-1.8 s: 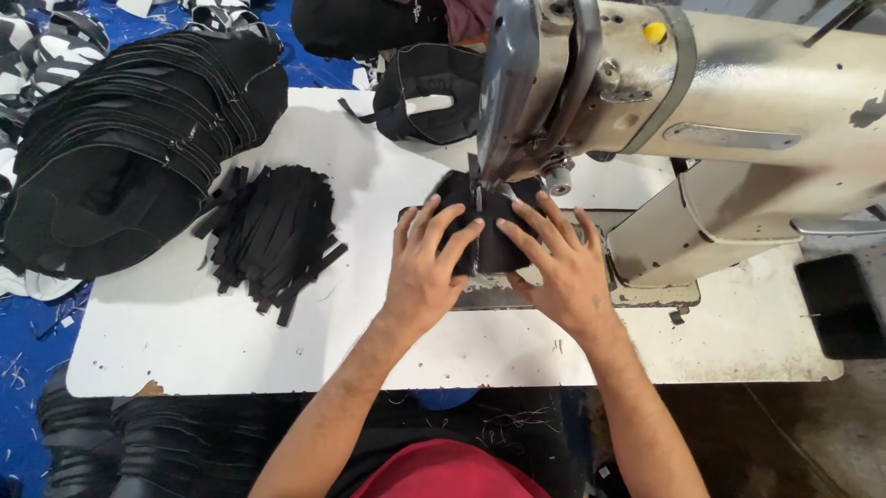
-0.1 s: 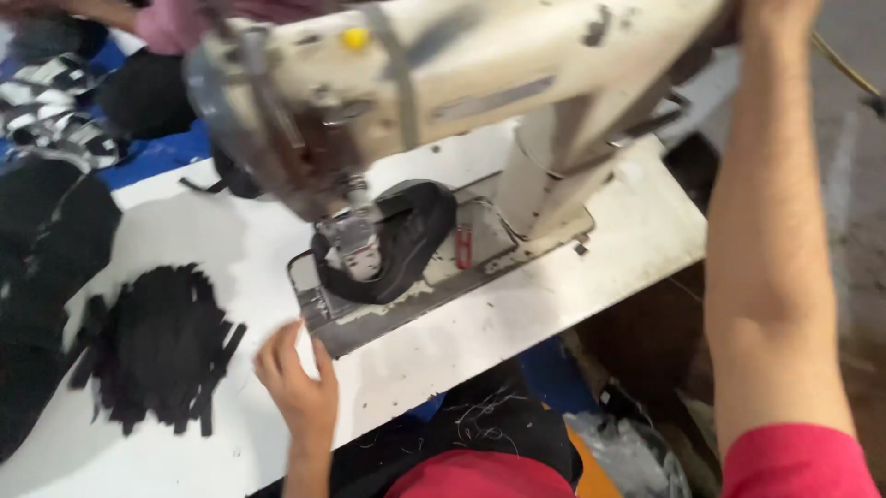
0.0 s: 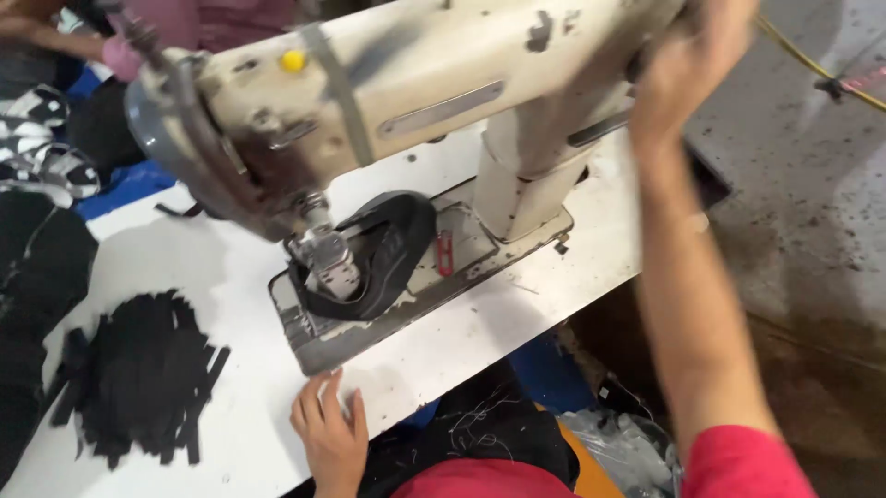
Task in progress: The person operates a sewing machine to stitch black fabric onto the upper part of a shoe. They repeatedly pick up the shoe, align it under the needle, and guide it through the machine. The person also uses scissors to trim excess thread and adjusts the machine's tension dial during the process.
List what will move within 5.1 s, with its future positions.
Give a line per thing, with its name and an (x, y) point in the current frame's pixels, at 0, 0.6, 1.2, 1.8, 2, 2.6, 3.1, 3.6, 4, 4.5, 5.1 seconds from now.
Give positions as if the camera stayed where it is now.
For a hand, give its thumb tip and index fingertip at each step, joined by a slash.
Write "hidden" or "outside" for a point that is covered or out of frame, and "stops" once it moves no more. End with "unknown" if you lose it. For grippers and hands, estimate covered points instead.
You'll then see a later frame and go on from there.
metal bobbin cover plate: (325, 246) (326, 236) hidden hidden hidden hidden hidden hidden (424, 303) (434, 330) (434, 330)
small metal bobbin: hidden hidden (334, 240) (334, 240) (334, 240) (334, 240) (334, 240) (340, 233) (484, 189) (602, 154) hidden
left hand: (349, 387)/(329, 366) (359, 382)/(345, 365) (361, 380)/(351, 365) (364, 385)/(355, 372) (363, 385)/(355, 373) (362, 385)/(355, 372) (363, 383)/(355, 373) (364, 384)/(357, 372) (367, 381)/(362, 368) (362, 380)/(360, 371) (353, 389)/(352, 383)

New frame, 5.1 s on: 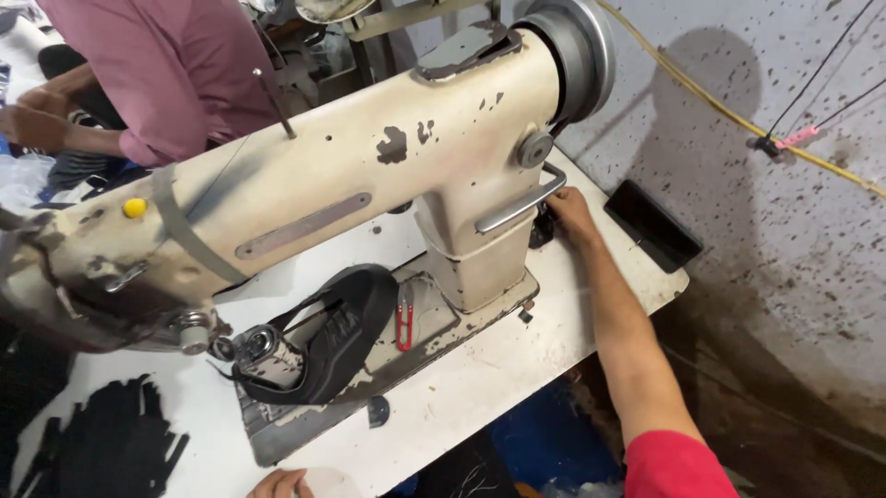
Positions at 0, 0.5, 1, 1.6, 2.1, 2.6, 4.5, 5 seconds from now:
right hand: (544, 189)/(545, 204) (553, 180)/(542, 191) (556, 179)/(538, 185) (558, 178)/(540, 184) (571, 183)/(553, 192) (574, 183)/(555, 189) (550, 203)/(555, 204) (539, 183)/(530, 168)

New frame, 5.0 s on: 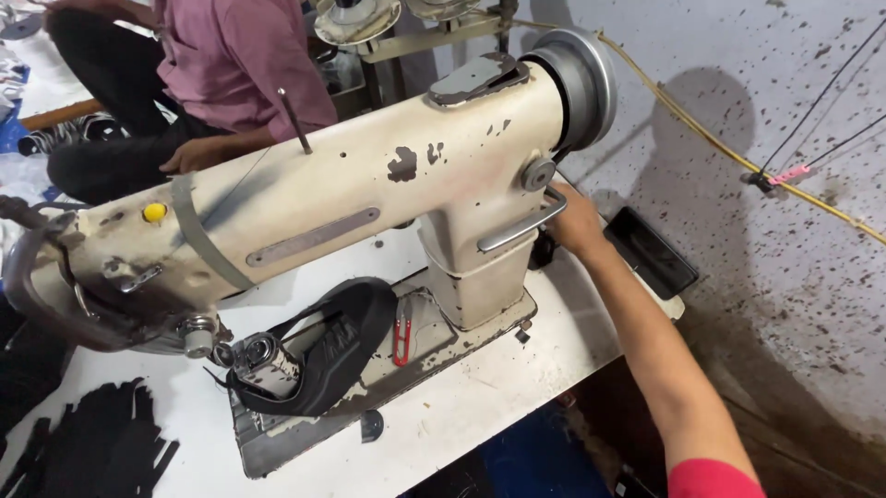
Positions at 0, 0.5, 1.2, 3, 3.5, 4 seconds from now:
right hand: (555, 204)/(546, 190) (564, 232)/(558, 233) (569, 232)/(554, 237) (569, 223)/(560, 215) (542, 171)/(535, 166) (571, 199)/(563, 198)

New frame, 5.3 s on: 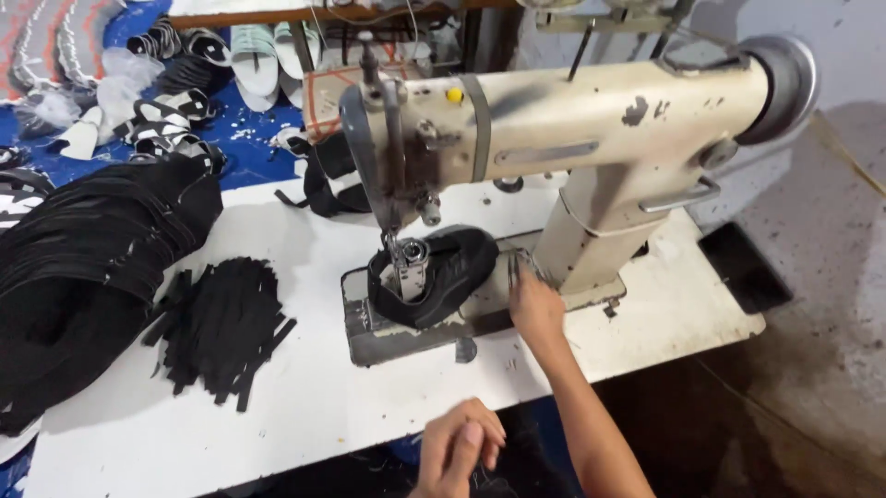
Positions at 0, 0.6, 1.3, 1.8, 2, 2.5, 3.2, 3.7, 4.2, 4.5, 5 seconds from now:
red thread snips: (515, 270) (696, 255) (655, 278) (536, 319) (505, 307) (505, 307) (505, 307) (505, 307) (505, 307) (541, 299) (390, 305)
wound thread bobbin: hidden hidden (379, 394) (429, 391) (444, 397) (434, 332) (394, 245) (407, 254) stops
left hand: (472, 423)/(495, 440) (529, 411)/(527, 429) (354, 384)/(372, 406) (440, 410)/(442, 378) (446, 405)/(449, 377) (406, 395)/(409, 369) (416, 417)/(429, 413) (442, 421)/(449, 413) (299, 327)/(310, 324) (367, 418)/(374, 405) (372, 437)/(381, 432)
right hand: (515, 287)/(520, 270) (690, 259)/(703, 256) (645, 292)/(653, 283) (544, 334)/(543, 316) (469, 398)/(461, 389) (448, 339)/(444, 319) (445, 271)/(417, 252) (447, 288)/(426, 297) (501, 320)/(493, 299) (565, 311)/(560, 302) (435, 311)/(430, 331)

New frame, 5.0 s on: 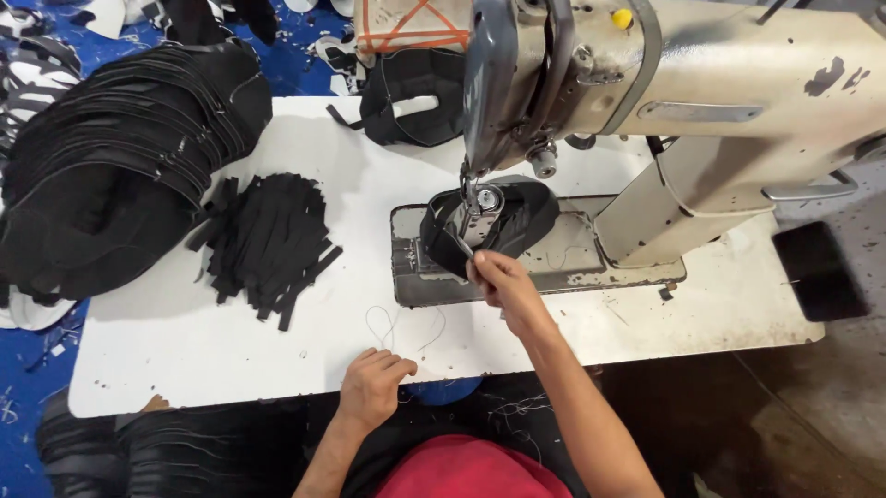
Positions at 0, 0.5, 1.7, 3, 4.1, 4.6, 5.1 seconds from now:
red thread snips: (464, 249) (578, 269) hidden hidden (574, 286) stops
metal bobbin cover plate: (508, 302) (508, 302) (522, 211) hidden hidden hidden (476, 187)
left hand: (400, 372)/(410, 369) (482, 419)/(490, 417) (423, 339)/(420, 326) stops
right hand: (482, 256)/(472, 276) (573, 287)/(579, 271) (525, 217)/(518, 200) (512, 209)/(507, 208) (412, 391)/(406, 385) (636, 431)/(642, 419) (519, 386)/(522, 365)

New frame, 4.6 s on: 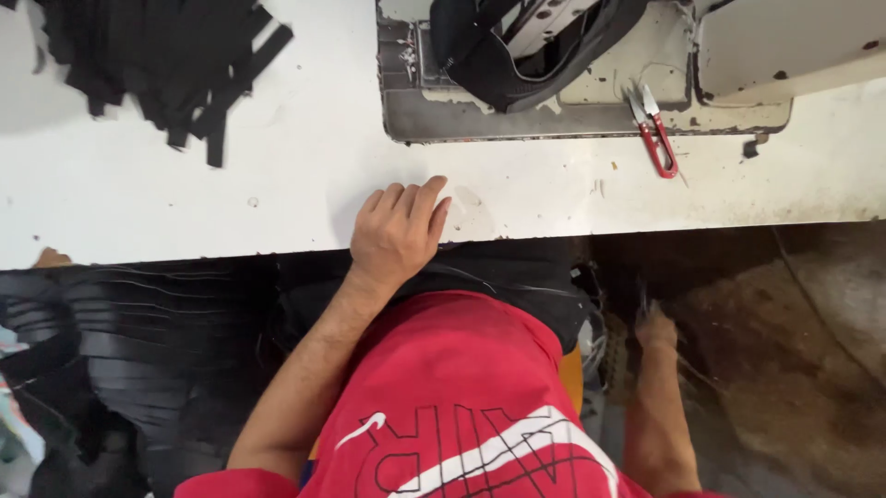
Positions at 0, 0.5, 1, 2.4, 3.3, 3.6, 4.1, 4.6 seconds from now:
black shoe upper: (530, 48) (530, 48) (530, 48) (554, 37) outside (533, 10) outside outside
left hand: (448, 199)/(439, 177) (445, 208)/(440, 186) (458, 205)/(451, 183) (471, 26)/(458, 64) outside outside outside outside
right hand: (632, 311)/(643, 301) (538, 261)/(546, 240) (513, 267)/(543, 238) (498, 102)/(495, 68) outside (627, 7)/outside (624, 7)/outside (623, 6)/outside

